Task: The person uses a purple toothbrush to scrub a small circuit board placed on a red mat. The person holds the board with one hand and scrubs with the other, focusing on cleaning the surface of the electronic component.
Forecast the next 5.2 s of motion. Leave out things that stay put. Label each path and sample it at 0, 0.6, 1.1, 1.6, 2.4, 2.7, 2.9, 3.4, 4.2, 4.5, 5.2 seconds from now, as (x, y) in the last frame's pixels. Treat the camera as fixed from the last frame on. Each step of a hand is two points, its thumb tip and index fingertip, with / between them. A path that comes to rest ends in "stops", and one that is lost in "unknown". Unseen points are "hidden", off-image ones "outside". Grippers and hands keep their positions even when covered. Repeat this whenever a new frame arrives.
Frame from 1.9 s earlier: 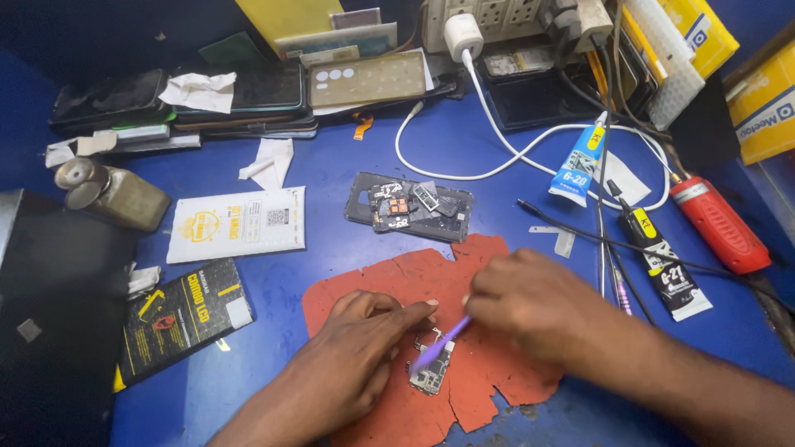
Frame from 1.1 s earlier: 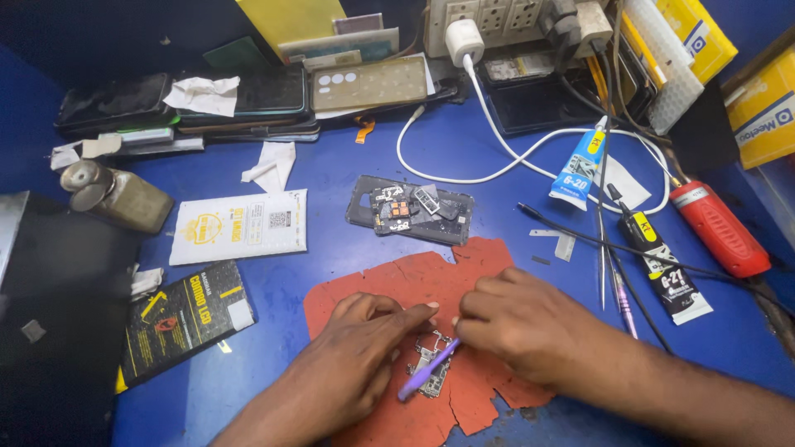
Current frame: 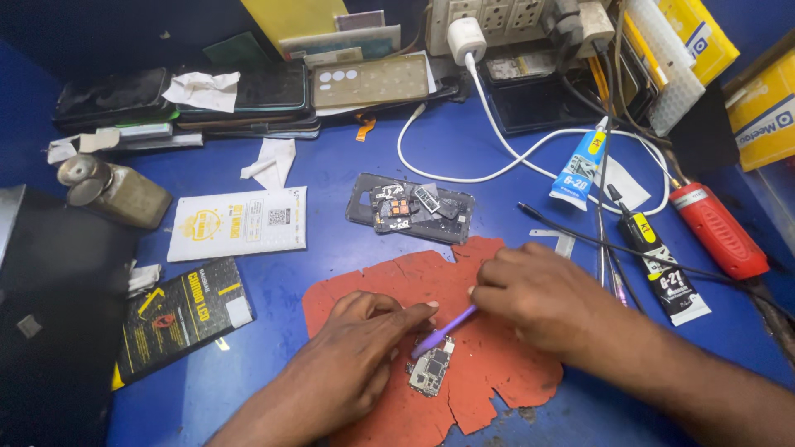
purple toothbrush: (452, 325) (453, 325) (445, 350) (445, 353) (457, 326) (449, 343) (450, 330) (450, 353) (458, 321) stops
left hand: (384, 359)/(425, 311) (385, 357)/(426, 312) (384, 358)/(427, 312) (386, 357)/(427, 311) (384, 348)/(426, 292) (382, 350)/(424, 309) (388, 356)/(427, 322) stops
right hand: (494, 319)/(475, 310) (497, 321)/(480, 310) (493, 331)/(479, 322) (502, 337)/(477, 323) (506, 299)/(484, 296) (487, 310)/(483, 308) (490, 306)/(486, 304) (498, 323)/(486, 323) (498, 304)/(483, 302) (495, 304)/(487, 304) (509, 306)/(490, 301)

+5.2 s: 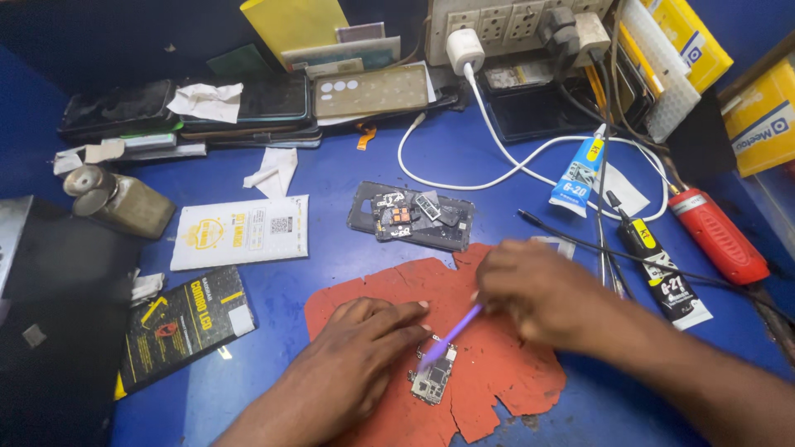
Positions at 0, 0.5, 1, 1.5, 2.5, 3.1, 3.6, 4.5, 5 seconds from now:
purple toothbrush: (456, 330) (449, 343) (443, 339) (451, 331) (453, 336) (454, 331) (444, 365) (444, 364) (457, 328)
right hand: (508, 314)/(488, 309) (513, 323)/(481, 319) (504, 329)/(486, 313) (497, 326)/(484, 313) (486, 331)/(480, 318) (487, 327)/(482, 313) (485, 343)/(490, 327) (481, 338)/(485, 321) (487, 325)/(486, 311)

